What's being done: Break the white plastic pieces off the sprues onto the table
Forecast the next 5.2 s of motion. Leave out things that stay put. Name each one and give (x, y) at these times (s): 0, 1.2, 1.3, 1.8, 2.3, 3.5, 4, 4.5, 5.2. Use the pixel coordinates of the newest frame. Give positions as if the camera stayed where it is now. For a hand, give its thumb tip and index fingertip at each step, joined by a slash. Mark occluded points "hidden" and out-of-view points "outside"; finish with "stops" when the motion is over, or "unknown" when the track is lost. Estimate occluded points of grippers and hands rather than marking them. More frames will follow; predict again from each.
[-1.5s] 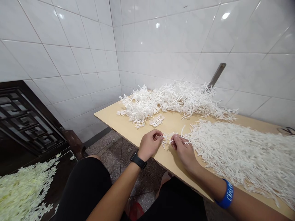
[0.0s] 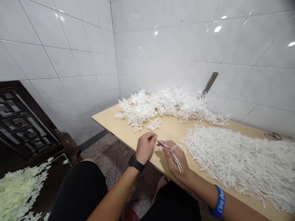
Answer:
white plastic sprue with branching pieces: (154, 125) (154, 125) (154, 125) (154, 125) (149, 126) (146, 131) (145, 135) stops
left hand: (155, 137)/(158, 137) (148, 135)/(148, 130) (148, 136)/(149, 131) (149, 137)/(152, 133) (147, 139)/(149, 134) (140, 125)/(143, 130) (146, 132)/(144, 134) (143, 129)/(142, 131) (147, 132)/(145, 134)
right hand: (163, 151)/(156, 145) (197, 99)/(212, 84) (188, 113)/(199, 103) (172, 139)/(173, 132) (154, 124)/(152, 126) (152, 131)/(155, 138) (146, 135)/(148, 140) (145, 137)/(148, 148) (145, 136)/(147, 144)

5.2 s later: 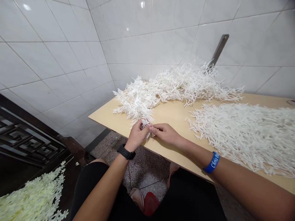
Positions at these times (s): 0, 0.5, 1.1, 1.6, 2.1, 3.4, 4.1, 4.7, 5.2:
white plastic sprue with branching pieces: (147, 126) (155, 121) (153, 120) (151, 122) (153, 121) (164, 124) (148, 125) (143, 122) (145, 120)
left hand: (152, 124)/(149, 125) (157, 131)/(155, 118) (152, 123)/(154, 135) (151, 124)/(155, 122) (155, 129)/(158, 119) (162, 138)/(166, 126) (154, 127)/(157, 127) (146, 119)/(148, 121) (146, 118)/(148, 117)
right hand: (149, 128)/(153, 137) (157, 121)/(158, 130) (155, 121)/(153, 135) (152, 126)/(154, 135) (152, 124)/(152, 135) (152, 138)/(153, 141) (145, 133)/(153, 143) (146, 139)/(152, 147) (164, 124)/(156, 121)

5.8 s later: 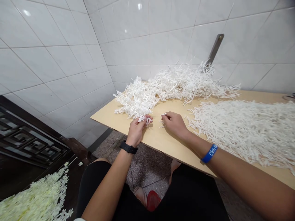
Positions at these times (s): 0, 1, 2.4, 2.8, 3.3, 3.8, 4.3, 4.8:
white plastic sprue with branching pieces: (147, 119) (145, 120) (148, 119) (150, 119) (142, 118) (145, 118) (145, 121) (141, 116)
left hand: (148, 118)/(149, 117) (145, 117)/(149, 117) (147, 117)/(153, 117) (155, 122)/(158, 117) (144, 116)/(146, 121) (147, 118)/(150, 115) (151, 121)/(156, 121) (144, 117)/(148, 117)
right hand: (163, 116)/(164, 123) (179, 111)/(186, 98) (172, 112)/(172, 104) (153, 120)/(153, 128) (151, 127)/(154, 138) (167, 117)/(161, 114) (151, 126)/(152, 133) (159, 121)/(158, 124)

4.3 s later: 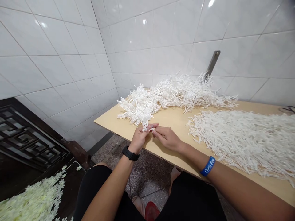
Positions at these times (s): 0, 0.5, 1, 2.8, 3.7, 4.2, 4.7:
white plastic sprue with branching pieces: (147, 126) (144, 121) (142, 122) (150, 125) (148, 123) (145, 122) (146, 122)
left hand: (153, 127)/(158, 127) (147, 122)/(150, 122) (145, 122)/(147, 121) (157, 128)/(161, 125) (145, 121)/(150, 128) (146, 122)/(150, 124) (146, 123)/(151, 123)
right hand: (153, 132)/(154, 139) (160, 127)/(159, 130) (153, 134)/(151, 126) (157, 128)/(157, 133) (151, 139)/(154, 149) (167, 129)/(157, 125) (173, 121)/(173, 114)

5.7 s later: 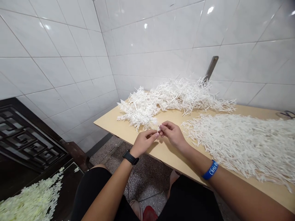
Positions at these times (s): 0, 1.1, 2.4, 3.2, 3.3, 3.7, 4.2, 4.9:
white plastic sprue with branching pieces: (153, 126) (143, 128) (146, 131) (146, 129) (146, 128) (143, 126) (143, 126) (147, 130)
left hand: (160, 134)/(162, 134) (153, 129)/(160, 127) (151, 128)/(161, 129) (144, 122)/(147, 132) (144, 122)/(148, 130) (145, 123)/(149, 126) (142, 122)/(148, 126) (156, 135)/(156, 139)
right hand: (159, 126)/(161, 129) (147, 144)/(148, 140) (149, 137)/(150, 146) (146, 145)/(152, 154) (148, 143)/(150, 152) (165, 133)/(155, 127) (157, 130)/(152, 127) (152, 135)/(153, 131)

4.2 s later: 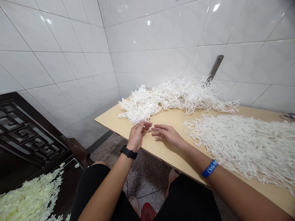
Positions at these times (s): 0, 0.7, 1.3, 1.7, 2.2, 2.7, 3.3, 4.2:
white plastic sprue with branching pieces: (144, 124) (148, 129) (157, 126) (159, 124) (155, 129) (152, 129) (149, 128) (152, 127)
left hand: (144, 120)/(150, 124) (158, 133)/(157, 138) (154, 134)/(156, 136) (155, 129)/(157, 137) (150, 127)/(152, 135) unknown
right hand: (158, 129)/(154, 126) (153, 133)/(154, 129) (156, 132)/(156, 131) (157, 129)/(156, 132) (152, 137)/(152, 136) (157, 132)/(162, 127) (154, 136)/(148, 132) (152, 135)/(153, 141)

